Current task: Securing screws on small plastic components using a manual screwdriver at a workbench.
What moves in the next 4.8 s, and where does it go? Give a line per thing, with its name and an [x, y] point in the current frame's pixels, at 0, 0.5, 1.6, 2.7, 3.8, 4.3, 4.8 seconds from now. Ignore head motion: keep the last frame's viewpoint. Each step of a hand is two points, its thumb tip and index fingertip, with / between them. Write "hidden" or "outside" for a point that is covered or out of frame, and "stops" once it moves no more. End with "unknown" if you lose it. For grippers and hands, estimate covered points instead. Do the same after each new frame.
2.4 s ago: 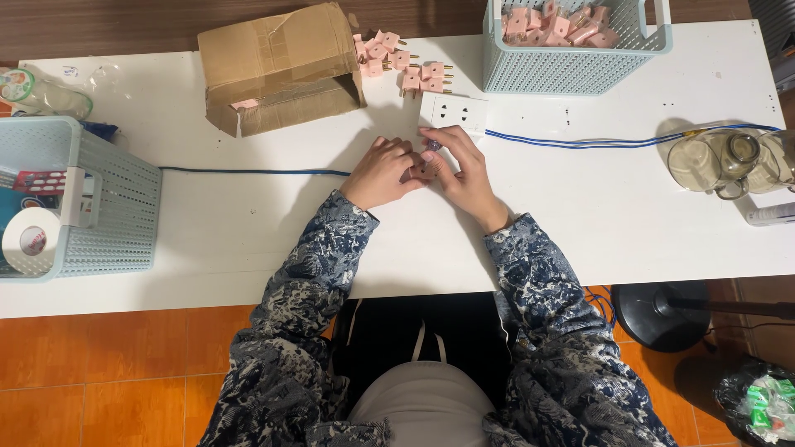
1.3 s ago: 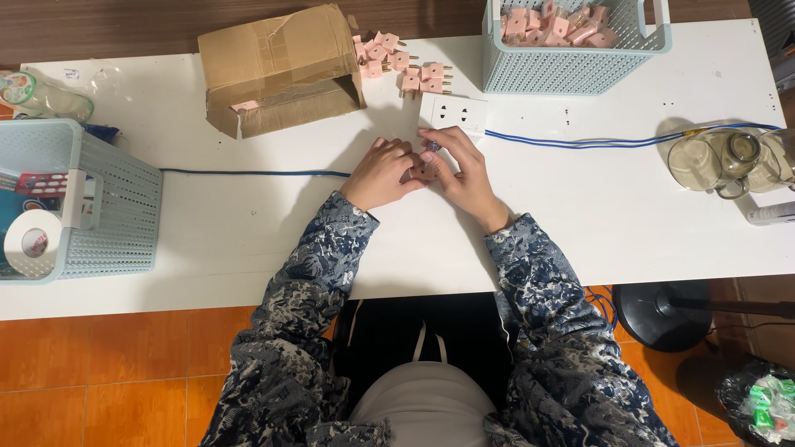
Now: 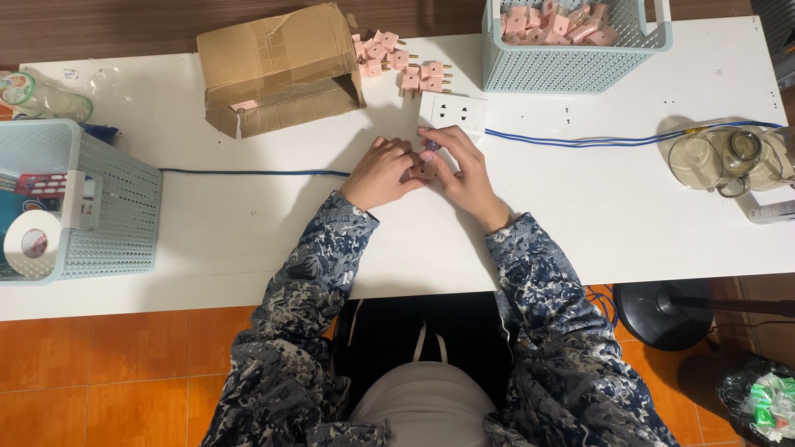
small screwdriver: [431, 145] [431, 146] [431, 147] [471, 120] [452, 174] [428, 185] [444, 158]
pink two-pin plug body: [422, 169] [420, 170] [422, 169] [419, 162] [382, 121] [378, 120] [402, 145]
left hand: [424, 185]/[413, 171] [424, 184]/[415, 169] [425, 184]/[416, 169] [418, 152]/[418, 159] [368, 111]/[387, 109] [367, 109]/[386, 105] [396, 132]/[407, 124]
right hand: [424, 152]/[420, 128] [424, 154]/[422, 128] [424, 153]/[422, 129] [472, 129]/[481, 92] [426, 175]/[427, 172] [409, 184]/[404, 177] [411, 166]/[420, 130]

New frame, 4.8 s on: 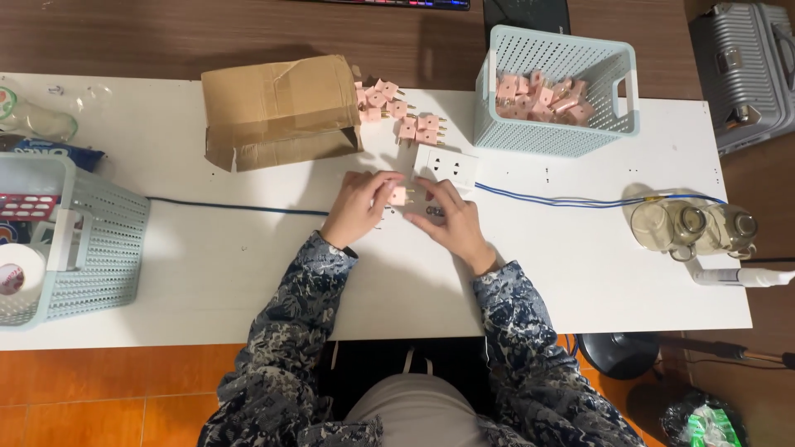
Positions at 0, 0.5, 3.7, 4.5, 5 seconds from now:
small screwdriver: [436, 211] [433, 219] [448, 218] stops
pink two-pin plug body: [397, 196] [412, 212] [412, 221] stops
left hand: [393, 184]/[404, 176] [410, 201]/[414, 192] outside [406, 269]/[404, 266] [393, 170]/[399, 161]
right hand: [405, 216]/[415, 182] [408, 226]/[413, 203] [424, 220]/[426, 198] [425, 223]/[430, 203] [426, 218]/[434, 201]

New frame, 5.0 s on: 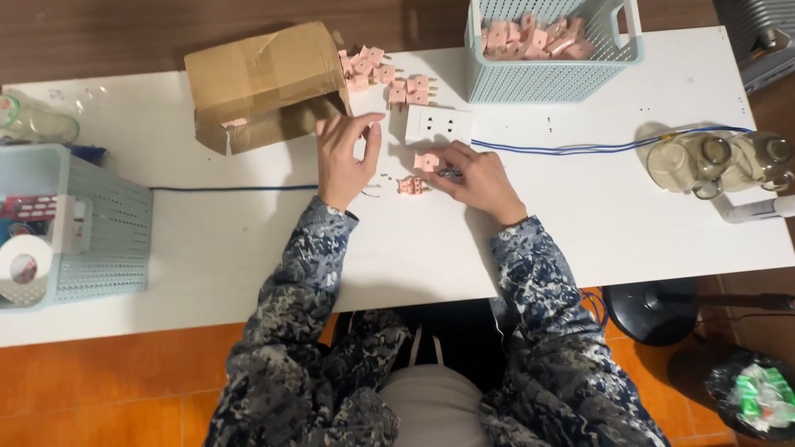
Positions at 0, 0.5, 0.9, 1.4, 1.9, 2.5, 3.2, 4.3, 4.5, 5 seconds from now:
left hand: [379, 126]/[384, 115] [393, 155]/[395, 141] [407, 201]/[405, 161] [410, 201]/[410, 174] [411, 196]/[409, 176] [416, 193]/[414, 178] stops

